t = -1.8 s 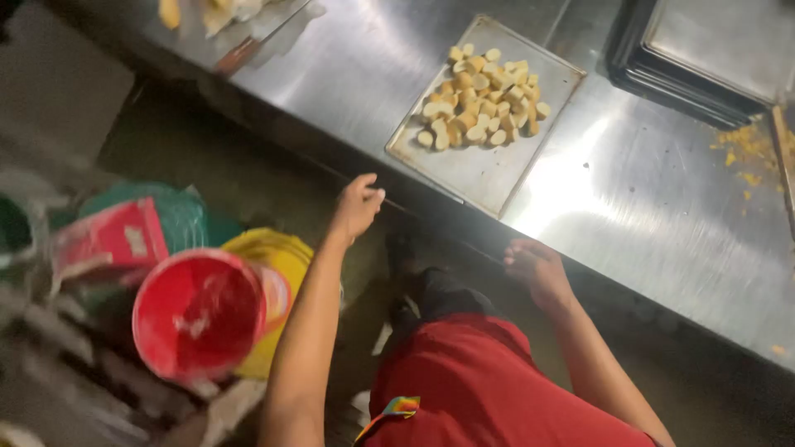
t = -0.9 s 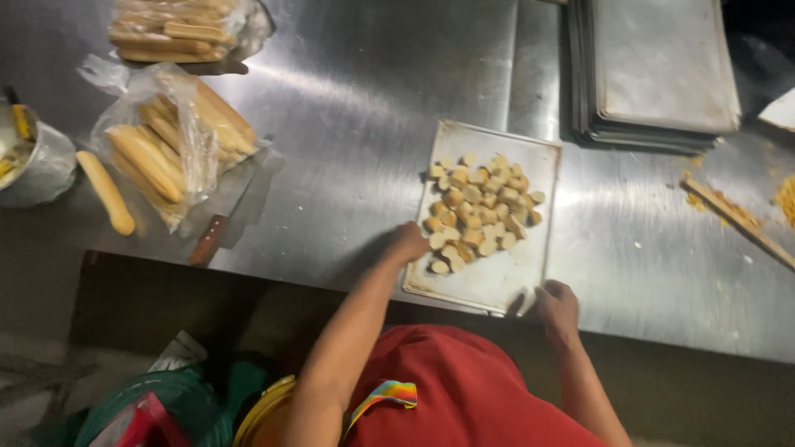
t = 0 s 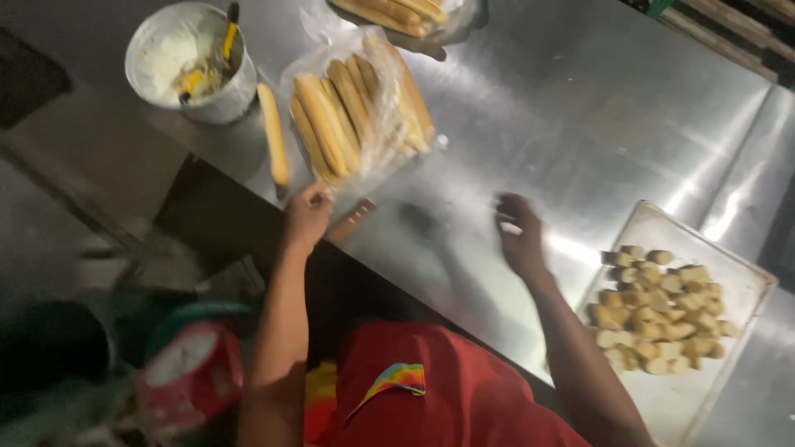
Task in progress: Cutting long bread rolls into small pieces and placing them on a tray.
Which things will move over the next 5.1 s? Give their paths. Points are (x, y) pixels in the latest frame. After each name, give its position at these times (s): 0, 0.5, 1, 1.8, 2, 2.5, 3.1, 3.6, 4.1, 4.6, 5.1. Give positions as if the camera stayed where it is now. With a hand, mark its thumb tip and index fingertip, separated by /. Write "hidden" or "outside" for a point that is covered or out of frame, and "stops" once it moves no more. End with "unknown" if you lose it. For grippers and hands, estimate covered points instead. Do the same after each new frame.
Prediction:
wooden-handled knife: (385, 190) (385, 190) (385, 190) (398, 188) (410, 187) (446, 218) (452, 221) (418, 245) (446, 232) (429, 248) (459, 218)
pair of long bread rolls: hidden (340, 124) (344, 124) (494, 239) (496, 237) (497, 237) (497, 236) (491, 234) (492, 225) (492, 224) (485, 217)
open plastic bag of rolls: (358, 112) (359, 105) (360, 94) (396, 100) stops
left hand: (336, 202)/(331, 194) (335, 174)/(339, 155) (340, 160)/(335, 140) (370, 239)/(366, 215) (376, 229)/(372, 219) (426, 266)/(432, 231) (421, 267)/(438, 232) (390, 295)/(403, 263) (414, 280)/(431, 246) (393, 295)/(410, 262) (433, 260)/(448, 226)
right hand: (496, 216)/(500, 196) (333, 161)/(355, 126) (338, 141)/(365, 128) (488, 270)/(518, 237) (471, 243)/(501, 210) (466, 230)/(482, 203) (467, 229)/(477, 203) (465, 227)/(476, 201) (474, 229)/(487, 204) (474, 226)/(487, 202) (479, 237)/(494, 208)

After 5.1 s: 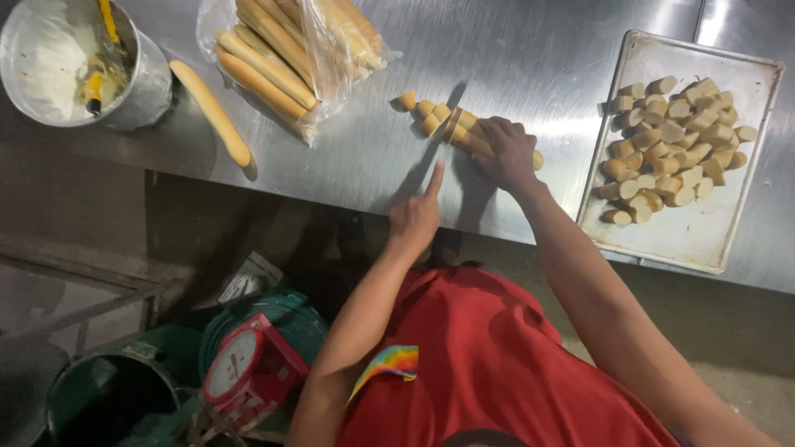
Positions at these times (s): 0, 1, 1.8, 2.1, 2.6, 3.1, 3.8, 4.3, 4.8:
wooden-handled knife: (445, 149) (447, 150) (452, 144) (421, 206) (460, 142) (450, 183) (441, 201) (464, 174) (476, 171)
pair of long bread rolls: (475, 134) (465, 131) (458, 125) (453, 130) (452, 127) stops
left hand: (432, 202)/(436, 161) (430, 204)/(438, 160) (433, 203)/(441, 159) (412, 262)/(414, 224) (443, 199)/(450, 156) (431, 240)/(438, 200) (425, 258)/(432, 218) (438, 231)/(451, 190) (453, 226)/(464, 184)
right hand: (474, 159)/(481, 121) (470, 155)/(478, 118) (475, 161)/(486, 122) (472, 163)/(485, 120) (477, 163)/(492, 127) (489, 161)/(497, 126) (491, 164)/(509, 127) (494, 161)/(510, 133) (502, 162)/(518, 134)

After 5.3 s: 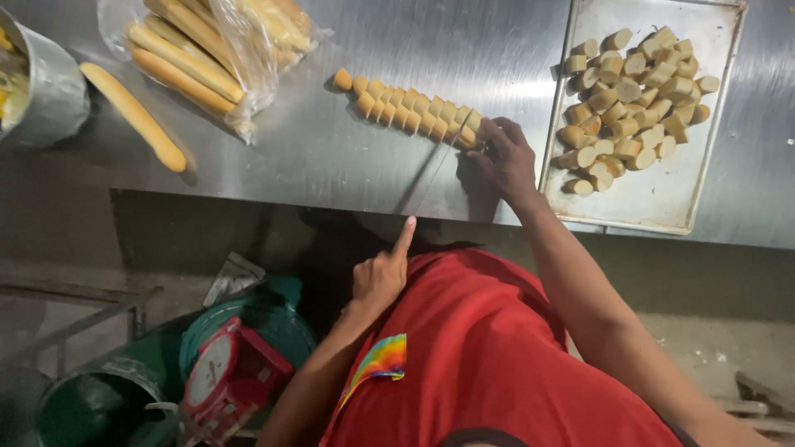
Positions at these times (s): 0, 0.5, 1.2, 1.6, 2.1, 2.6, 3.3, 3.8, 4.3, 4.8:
wooden-handled knife: (422, 197) (470, 141) (317, 149) (320, 146) (332, 150) (337, 157) (350, 137) (349, 123) (360, 133) (360, 133)
pair of long bread rolls: (416, 113) (420, 111) (431, 125) (413, 118) (413, 118) (402, 120) (674, 102) hidden hidden hidden
single long bread roll: (134, 117) (134, 117) (134, 117) (134, 117) (134, 117) (134, 117) (134, 117) (134, 117) (185, 151) (204, 172)
left hand: (401, 256)/(409, 221) (437, 198)/(456, 157) (325, 212)/(317, 177) (324, 209)/(322, 178) (334, 206)/(328, 176) (336, 212)/(334, 184) (350, 193)/(346, 163) (349, 187)/(344, 165) (214, 177)/(177, 171) (215, 178)/(213, 181)
right hand: (471, 155)/(484, 121) (482, 146)/(490, 130) (449, 141)/(461, 102) (676, 140)/(721, 120) (675, 157)/(714, 142) (379, 149)/(381, 99) (651, 90)/(670, 59) (448, 119)/(440, 89) (495, 149)/(494, 127) (623, 208)/(654, 188)

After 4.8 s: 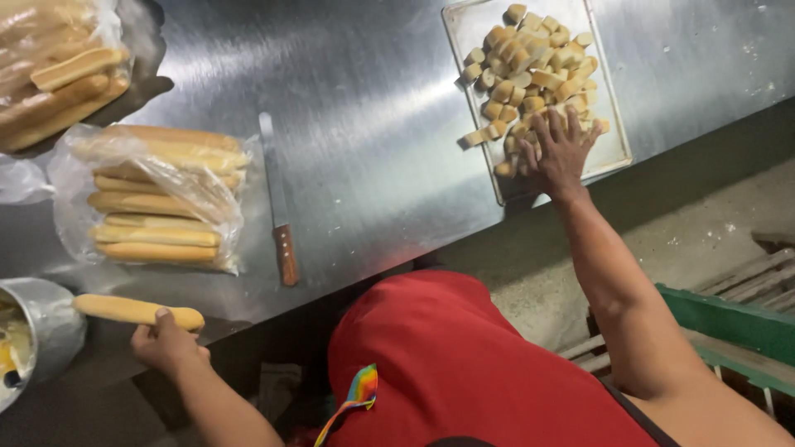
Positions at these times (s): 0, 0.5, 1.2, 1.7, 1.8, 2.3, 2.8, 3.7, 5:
wooden-handled knife: (277, 201) (277, 201) (277, 201) (277, 201) (252, 194) (239, 183) (238, 171) (229, 169) (239, 194)
single long bread roll: (139, 312) (214, 240) (343, 182) (334, 180) (326, 173) (311, 113) stops
pair of long bread rolls: hidden hidden hidden hidden hidden hidden hidden (115, 150) (43, 165)
open plastic bag of rolls: (155, 196) (155, 196) (155, 196) (155, 196) (155, 196) (155, 196) (155, 196) (137, 196) (161, 206)
left hand: (161, 309)/(162, 312) (261, 268)/(237, 261) (362, 208)/(345, 200) (276, 268)/(250, 268) (273, 261)/(253, 268) (262, 258)/(240, 253) (259, 246)/(234, 239) (249, 240)/(226, 235) (250, 252)/(236, 239)
right hand: (522, 141)/(535, 112) (514, 66)/(518, 24) (533, 139)/(558, 104) (371, 169)/(373, 132) (323, 192)/(331, 144) (156, 206)/(116, 190) (86, 170)/(31, 124) (122, 182)/(62, 121) (112, 190)/(34, 146)

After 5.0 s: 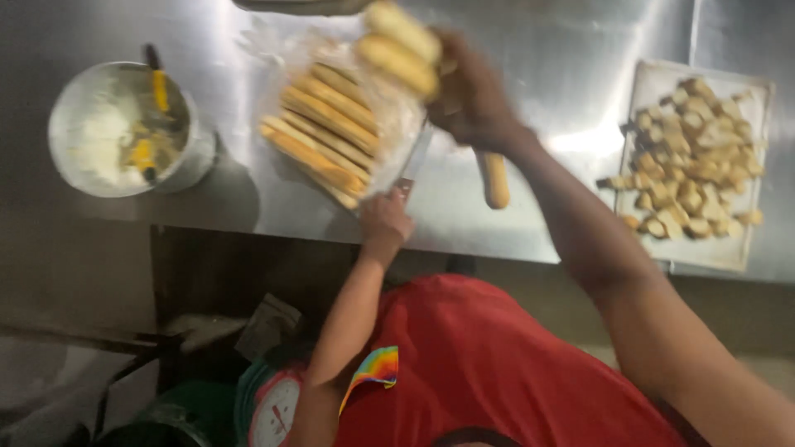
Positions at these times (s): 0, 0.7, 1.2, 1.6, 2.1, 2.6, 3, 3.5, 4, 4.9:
wooden-handled knife: (412, 161) (481, 207) (500, 191) (509, 200) (524, 207) (529, 211) (523, 203) (522, 211) (500, 238) (503, 241)
single long bread roll: (494, 174) (494, 174) (532, 171) (561, 106) stops
pair of long bread rolls: (412, 56) (560, 196) (571, 195) (570, 190) (567, 192) (571, 190) (569, 190) (560, 184) (552, 188) (535, 187)
left hand: (406, 214)/(397, 196) (487, 239)/(476, 235) (526, 231)/(500, 216) (495, 226)/(481, 218) (500, 257)/(500, 221) (502, 260)/(501, 226) (485, 257)/(501, 219) (493, 267)/(501, 230) (473, 294)/(475, 259) (476, 295)/(480, 260)
right hand: (429, 103)/(430, 40) (543, 207)/(566, 174) (543, 199)/(561, 172) (536, 193)/(549, 164) (530, 198)/(547, 171) (534, 194)/(544, 167) (530, 191)/(542, 166) (536, 195)/(545, 164) (534, 192)/(543, 167) (527, 193)/(539, 169)

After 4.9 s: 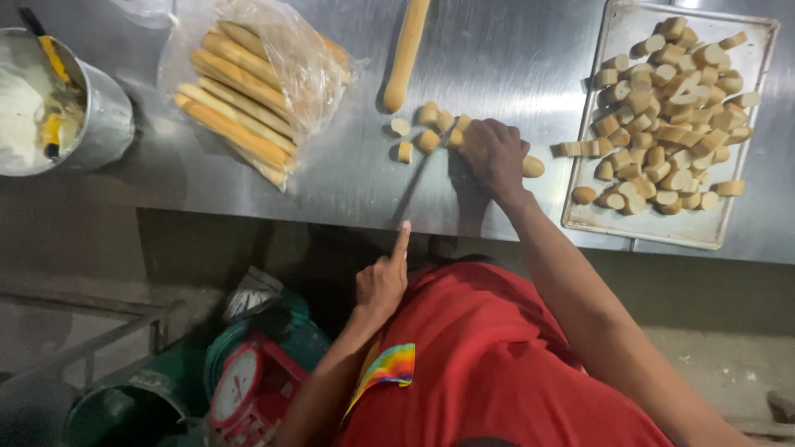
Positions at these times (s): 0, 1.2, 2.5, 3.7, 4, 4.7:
wooden-handled knife: (414, 205) (454, 168) (427, 210) (468, 180) stops
left hand: (405, 259)/(406, 223) (432, 227)/(443, 185) (408, 270)/(417, 235) (452, 231)/(457, 193) (442, 225)/(447, 190) (445, 233)/(452, 196)
right hand: (466, 149)/(479, 122) (478, 167)/(494, 131) (487, 164)/(505, 137) (488, 178)/(510, 137) (489, 194)/(509, 142) (499, 176)/(508, 138)

